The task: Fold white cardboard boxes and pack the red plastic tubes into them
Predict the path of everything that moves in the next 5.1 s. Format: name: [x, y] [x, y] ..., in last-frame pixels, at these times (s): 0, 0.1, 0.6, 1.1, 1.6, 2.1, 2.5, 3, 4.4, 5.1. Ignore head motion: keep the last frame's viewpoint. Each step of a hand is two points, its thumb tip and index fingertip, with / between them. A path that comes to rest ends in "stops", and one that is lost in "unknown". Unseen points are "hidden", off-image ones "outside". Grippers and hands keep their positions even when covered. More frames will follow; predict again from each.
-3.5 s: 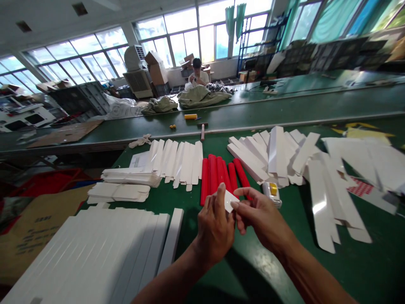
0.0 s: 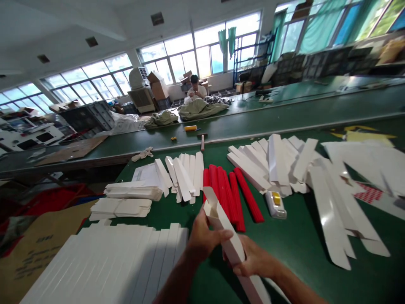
white cardboard box: [230, 239] [229, 235] [215, 204] [227, 209] [239, 227] [233, 216] [242, 215] [240, 211] [239, 206] [239, 210]
red plastic tube: [249, 194] [249, 194] [248, 195] [297, 147] [248, 162] [233, 195] [244, 212] [247, 216] hidden hidden
left hand: [230, 229]/[212, 200] [232, 220]/[219, 202] [227, 209]/[209, 192] [236, 218]/[219, 195] [249, 225]/[223, 201] [249, 216]/[224, 194] [255, 227]/[233, 196] [240, 204]/[226, 183] [241, 210]/[243, 195] [236, 209]/[239, 193]
right hand: [237, 275]/[226, 257] [240, 273]/[224, 252] [238, 183]/[240, 185] [280, 159]/[274, 148] [246, 202]/[238, 190] [249, 204]/[240, 181] [241, 203]/[233, 191] [246, 202]/[236, 192] [233, 217]/[233, 195] [226, 218]/[223, 199]

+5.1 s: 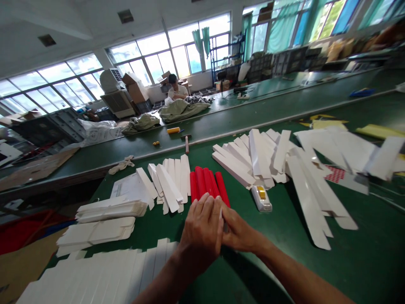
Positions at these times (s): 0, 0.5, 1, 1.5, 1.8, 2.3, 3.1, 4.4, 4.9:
white cardboard box: [221, 221] [229, 227] [230, 226] [227, 225] [224, 225] [227, 222] [223, 228] [183, 262] [183, 262]
white cardboard box: [146, 184] [146, 184] [146, 184] [146, 184] [146, 184] [146, 184] [146, 184] [145, 184] [149, 209]
left hand: [220, 218]/[222, 199] [220, 220]/[225, 203] [223, 221]/[228, 204] [217, 217]/[220, 198] [216, 215]/[217, 196] [227, 222]/[231, 208] [233, 242]/[231, 215] [159, 206]/[154, 201] [94, 232]/[102, 216]
right hand: [211, 230]/[205, 209] [269, 188]/[266, 193] [264, 194]/[263, 196] [266, 204]/[265, 207] [263, 207]/[267, 212] [238, 211]/[239, 216] [226, 222]/[233, 218] unknown

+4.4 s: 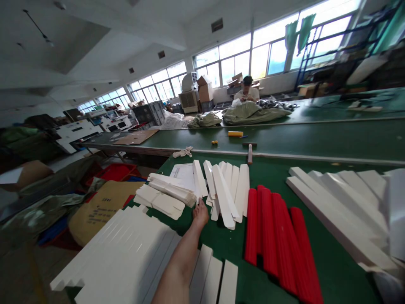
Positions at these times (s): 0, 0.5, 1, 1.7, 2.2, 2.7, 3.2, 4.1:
white cardboard box: [200, 179] [218, 234] hidden outside outside outside outside outside
left hand: [211, 210]/[207, 202] [204, 240]/[210, 223] unknown

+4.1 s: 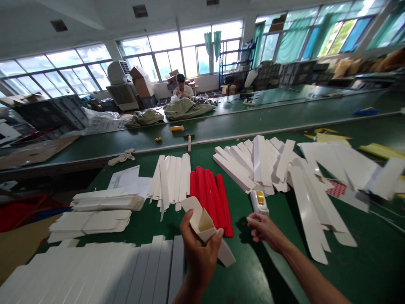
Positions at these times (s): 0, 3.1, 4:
white cardboard box: [206, 231] [238, 243] [238, 229]
red plastic tube: [225, 204] [248, 211] [242, 227]
left hand: [215, 228]/[190, 213] [257, 245]/[227, 216] [241, 237]/[236, 211]
right hand: [245, 218]/[249, 220] [262, 244]/[286, 184] [250, 215]/[246, 197]

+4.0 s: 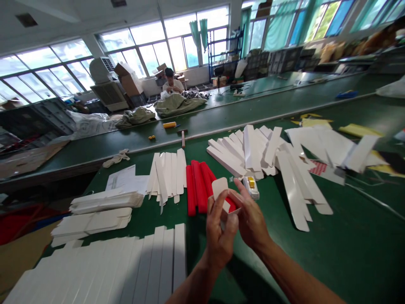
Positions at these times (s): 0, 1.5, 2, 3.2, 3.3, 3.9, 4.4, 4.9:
white cardboard box: [227, 207] [227, 196] [224, 200] [211, 211] [212, 210] [215, 205] [215, 206] [210, 207]
left hand: [230, 212]/[225, 192] [221, 207]/[226, 193] [220, 211]/[224, 195] [221, 200]/[207, 178] [224, 202]/[209, 179] [227, 204]/[211, 180] [225, 205]/[214, 181] [219, 209]/[224, 192]
right hand: [236, 194]/[235, 180] [213, 221]/[229, 183] [210, 217]/[225, 181] [229, 197]/[231, 206] [228, 196]/[231, 205] [228, 199]/[229, 206] [227, 202]/[233, 198] [221, 200]/[229, 195]

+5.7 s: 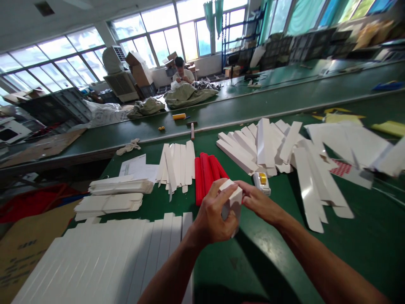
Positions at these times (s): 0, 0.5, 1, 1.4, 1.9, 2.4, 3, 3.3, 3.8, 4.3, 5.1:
white cardboard box: [232, 203] [228, 216] [196, 241] stops
white cardboard box: [170, 170] [170, 170] [170, 170] [170, 170] [181, 180] [231, 231] [204, 205] [215, 197] [233, 198] [242, 210] [234, 202]
red plastic tube: [220, 168] [220, 168] [220, 168] [220, 168] [220, 168] [220, 168] [228, 183] [243, 173] [357, 102] [289, 157] [234, 201]
left hand: [230, 212]/[237, 187] [235, 220]/[211, 200] [202, 255]/[193, 235] [179, 209]/[169, 199] [154, 194]/[163, 194] [223, 206]/[205, 176] [208, 197]/[189, 183] [222, 195]/[195, 174] [245, 205]/[222, 183] [259, 211]/[231, 187] [246, 206]/[224, 185]
right hand: [235, 200]/[224, 192] [221, 205]/[223, 208] [196, 222]/[205, 241] [216, 225]/[221, 231] [230, 204]/[222, 168] [238, 252]/[221, 230] [223, 185]/[224, 179] unknown

